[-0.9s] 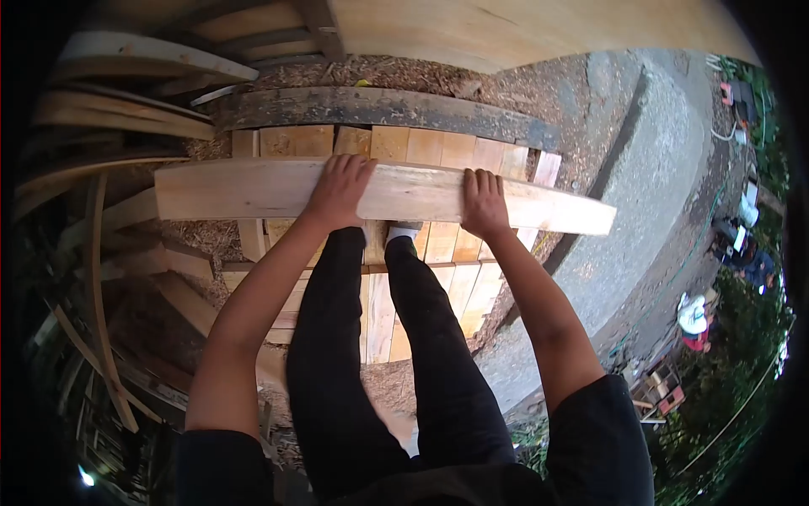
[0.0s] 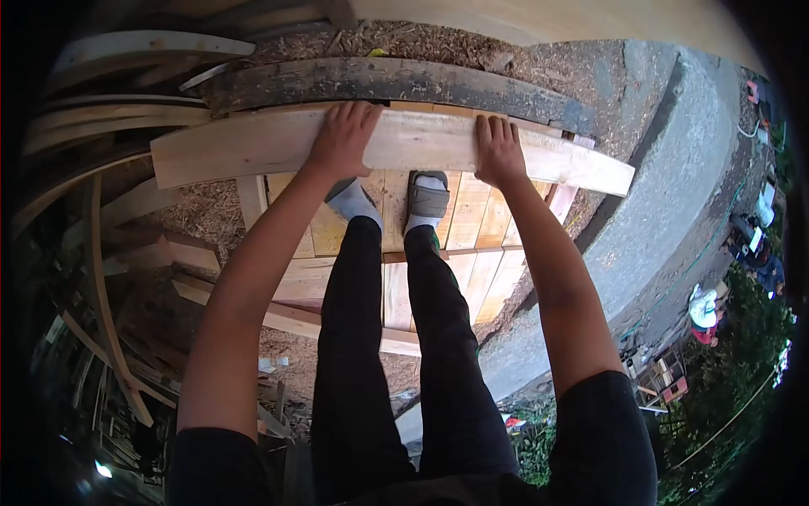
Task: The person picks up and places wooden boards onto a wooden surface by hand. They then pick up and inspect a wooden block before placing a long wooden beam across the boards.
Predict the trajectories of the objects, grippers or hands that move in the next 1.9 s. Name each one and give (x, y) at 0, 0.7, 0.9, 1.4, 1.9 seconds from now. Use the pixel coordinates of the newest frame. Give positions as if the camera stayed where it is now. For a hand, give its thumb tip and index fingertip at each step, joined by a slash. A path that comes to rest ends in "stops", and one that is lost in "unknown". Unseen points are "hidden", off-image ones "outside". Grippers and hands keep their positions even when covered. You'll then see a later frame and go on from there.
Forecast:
long pale wooden beam: (415, 140) (416, 121) (420, 121) (412, 144) (399, 131)
left hand: (365, 163)/(380, 106) (370, 139)/(383, 94) (370, 139)/(385, 96) (357, 163)/(367, 121) (334, 151)/(347, 104)
right hand: (483, 154)/(482, 117) (466, 134)/(466, 102) (467, 136)/(466, 102) (455, 145)/(449, 119) (441, 152)/(441, 109)

